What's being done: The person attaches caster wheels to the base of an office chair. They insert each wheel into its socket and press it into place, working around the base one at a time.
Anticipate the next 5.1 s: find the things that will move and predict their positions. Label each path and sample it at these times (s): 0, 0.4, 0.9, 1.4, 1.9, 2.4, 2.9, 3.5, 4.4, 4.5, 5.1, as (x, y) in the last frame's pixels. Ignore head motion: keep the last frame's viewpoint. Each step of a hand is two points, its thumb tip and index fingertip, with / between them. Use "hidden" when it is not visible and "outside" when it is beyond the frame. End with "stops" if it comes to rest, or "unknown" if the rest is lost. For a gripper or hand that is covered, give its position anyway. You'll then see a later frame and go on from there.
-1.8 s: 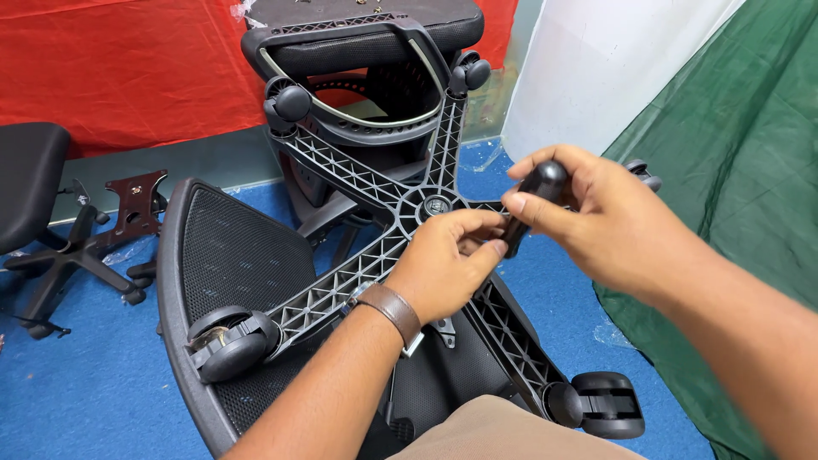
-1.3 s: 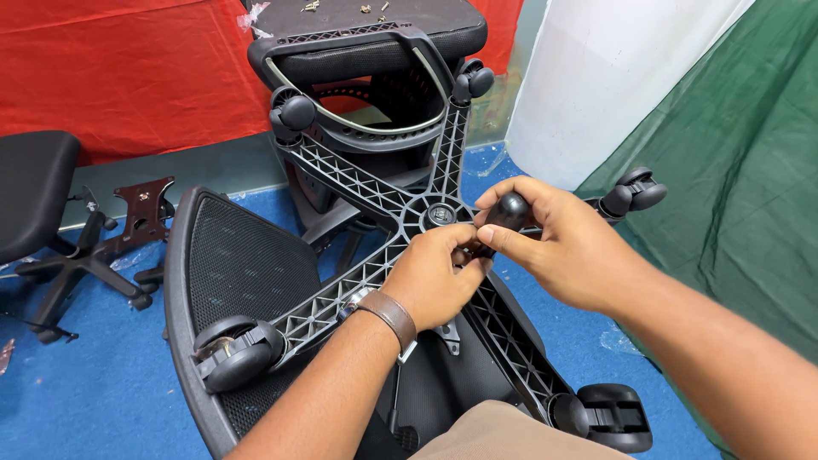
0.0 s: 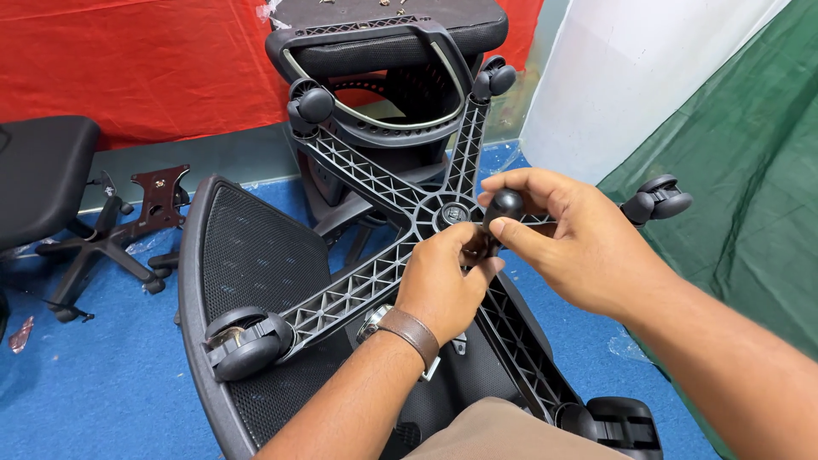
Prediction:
left hand: (500, 261)/(492, 243) (503, 264)/(495, 256) (507, 267)/(499, 254) (498, 268)/(492, 260) (498, 271)/(497, 246) (499, 269)/(493, 245) (500, 273)/(489, 250) (498, 268)/(483, 249) (498, 261)/(484, 243) (503, 265)/(484, 247) (498, 261)/(488, 233)
right hand: (487, 222)/(476, 193) (491, 238)/(481, 199) (488, 247)/(472, 215) (485, 237)/(473, 210) (488, 247)/(487, 215) (490, 242)/(483, 209) (484, 241)/(493, 222) (484, 241)/(495, 214) (481, 241)/(470, 201) (480, 241)/(486, 222) (481, 247)/(494, 210)

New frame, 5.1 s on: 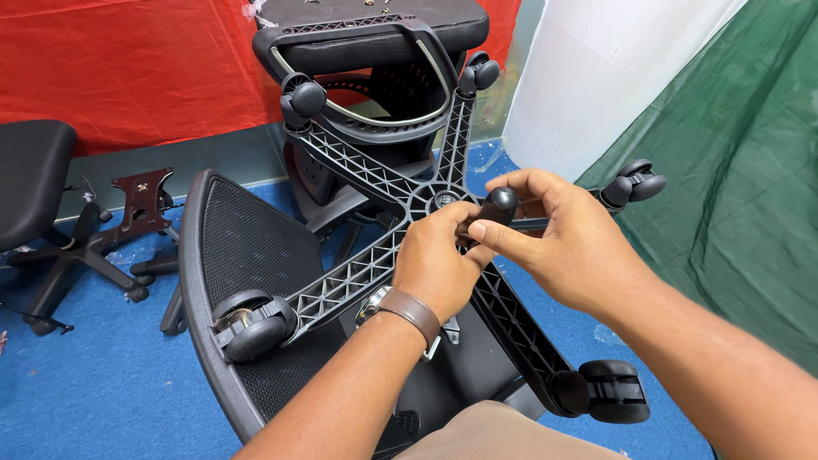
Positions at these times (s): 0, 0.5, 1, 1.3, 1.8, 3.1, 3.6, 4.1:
black-handled screwdriver: (489, 215) (501, 222) (508, 217) (510, 173) (490, 198) stops
left hand: (494, 246)/(483, 220) (489, 269)/(474, 241) (464, 257)/(460, 226) (482, 216)/(494, 200) (488, 233)/(482, 227) (495, 227)/(483, 205) (496, 226)/(483, 209) (496, 233)/(473, 222)
right hand: (478, 231)/(489, 196) (484, 226)/(490, 220) (489, 210)/(495, 199) (494, 163)/(502, 152) (472, 200)/(476, 193) (474, 201)/(480, 178) (473, 199)/(489, 182) (472, 208)/(487, 181)

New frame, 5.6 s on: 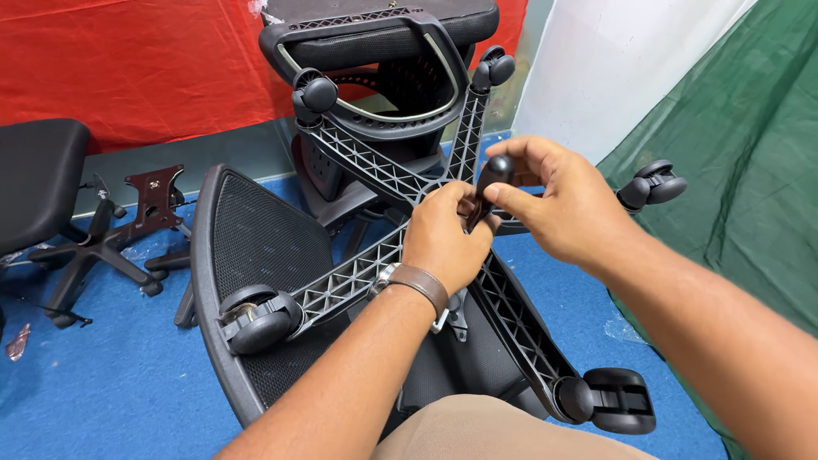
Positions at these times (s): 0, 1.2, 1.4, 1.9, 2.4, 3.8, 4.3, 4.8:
black-handled screwdriver: (488, 188) (484, 187) (484, 185) (490, 188) (485, 191) (496, 203) (490, 189) (491, 198)
left hand: (497, 218)/(480, 205) (505, 218)/(478, 196) (499, 206)/(480, 183) (502, 211)/(483, 190) (499, 212)/(484, 191) (502, 233)/(487, 207) (494, 221)/(478, 205) (507, 220)/(486, 202)
right hand: (491, 193)/(492, 162) (477, 185)/(485, 162) (484, 185)/(472, 162) (491, 187)/(479, 171) (488, 190)/(470, 173) (484, 201)/(488, 172) (502, 189)/(485, 166) (480, 189)/(487, 184)

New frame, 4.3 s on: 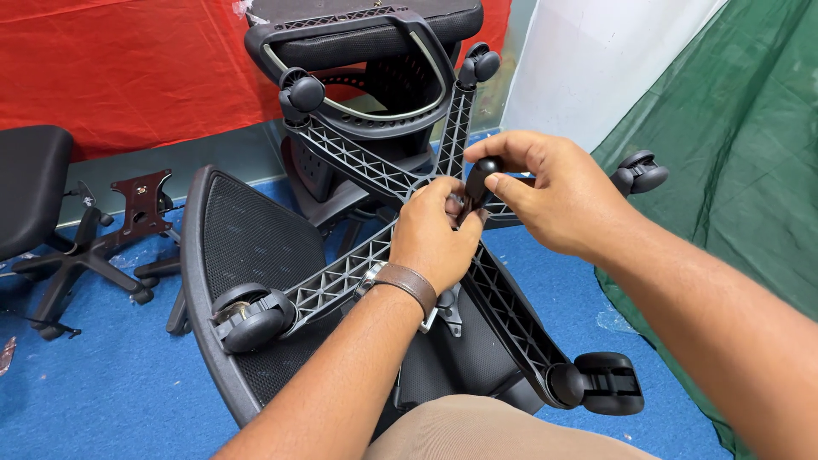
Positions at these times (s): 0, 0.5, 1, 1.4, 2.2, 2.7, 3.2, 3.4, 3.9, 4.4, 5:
black-handled screwdriver: (478, 183) (479, 192) (476, 183) (483, 182) (476, 182) (477, 185) (472, 186) (469, 185) (482, 178) (515, 167) (504, 206)
left hand: (482, 215)/(466, 199) (495, 213)/(474, 196) (487, 205)/(474, 185) (495, 206)/(471, 187) (485, 203)/(474, 178) (488, 208)/(470, 191) (488, 208)/(470, 191) (486, 206)/(473, 197) (480, 214)/(472, 192) (496, 224)/(498, 198) (506, 247)/(505, 226)
right hand: (489, 182)/(472, 160) (468, 183)/(475, 177) (485, 182)/(464, 152) (477, 184)/(471, 163) (477, 182)/(457, 154) (477, 190)/(452, 169) (469, 191)/(449, 170) (470, 189)/(440, 166) (479, 181)/(476, 154) (523, 145)/(507, 121) (511, 206)/(495, 178)

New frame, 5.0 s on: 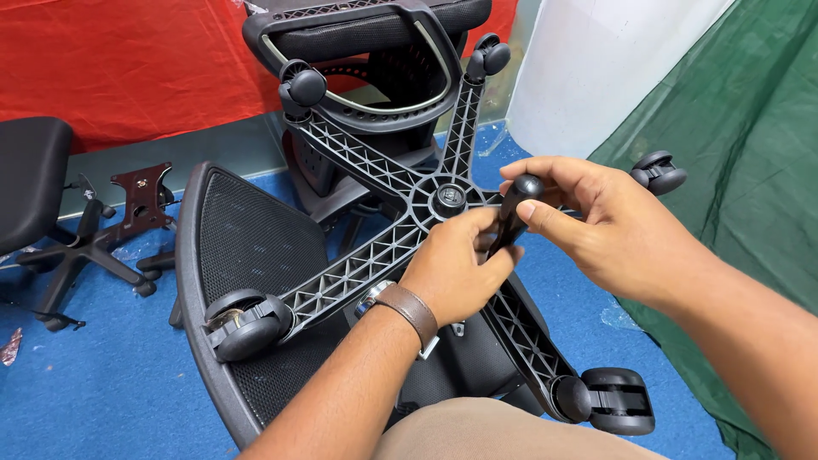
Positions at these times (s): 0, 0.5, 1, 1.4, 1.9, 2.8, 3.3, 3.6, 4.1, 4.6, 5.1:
black-handled screwdriver: (514, 211) (519, 204) (523, 208) (522, 209) (525, 215) (531, 216) (533, 216) (513, 221) (527, 209) (529, 213) (532, 216)
left hand: (516, 254)/(515, 231) (529, 233)/(530, 210) (538, 235)/(528, 206) (545, 238)/(525, 213) (549, 248)/(534, 205) (547, 253)/(523, 222) (548, 250)/(528, 212) (533, 253)/(520, 234) (541, 248)/(517, 212) (542, 250)/(516, 214) (522, 251)/(521, 220)
right hand: (522, 212)/(505, 181) (527, 202)/(509, 170) (521, 216)/(500, 190) (531, 215)/(523, 190) (524, 231)/(509, 207) (524, 227)/(528, 210) (533, 230)/(531, 203) (516, 237)/(514, 208) (526, 218)/(529, 195) (532, 226)/(521, 191) (543, 229)/(521, 196)

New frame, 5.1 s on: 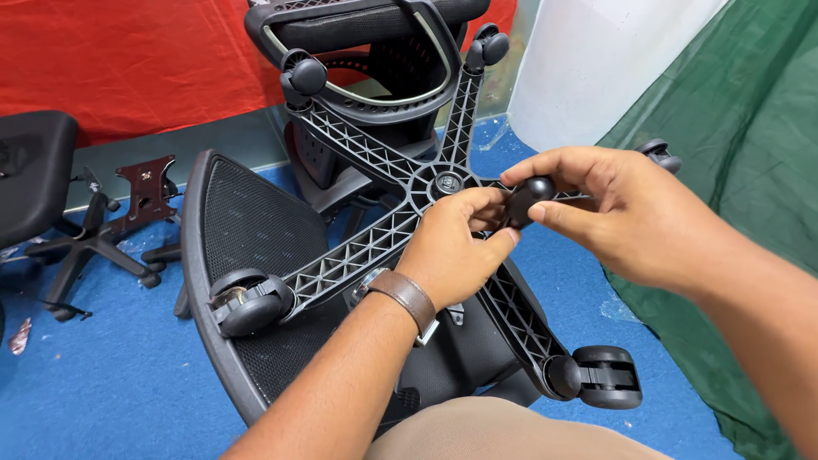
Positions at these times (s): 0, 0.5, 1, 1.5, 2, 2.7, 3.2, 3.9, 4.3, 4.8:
black-handled screwdriver: (527, 202) (505, 220) (508, 218) (515, 227) (507, 216) (515, 205) (522, 210) (531, 213) (538, 220) (559, 179)
left hand: (516, 236)/(516, 207) (512, 251)/(505, 230) (512, 248)/(512, 230) (524, 253)/(503, 232) (508, 245)/(502, 219) (511, 238)/(502, 212) (516, 246)/(506, 226) (340, 286)/(332, 278) (365, 316)/(349, 305) (438, 330)/(390, 326)
right hand: (537, 214)/(515, 183) (512, 235)/(484, 206) (507, 232)/(473, 209) (508, 250)/(494, 234) (515, 229)/(525, 207) (515, 214)/(496, 185) (504, 229)/(503, 211) (514, 229)/(515, 210) (523, 235)/(524, 214) (544, 188)/(547, 167)

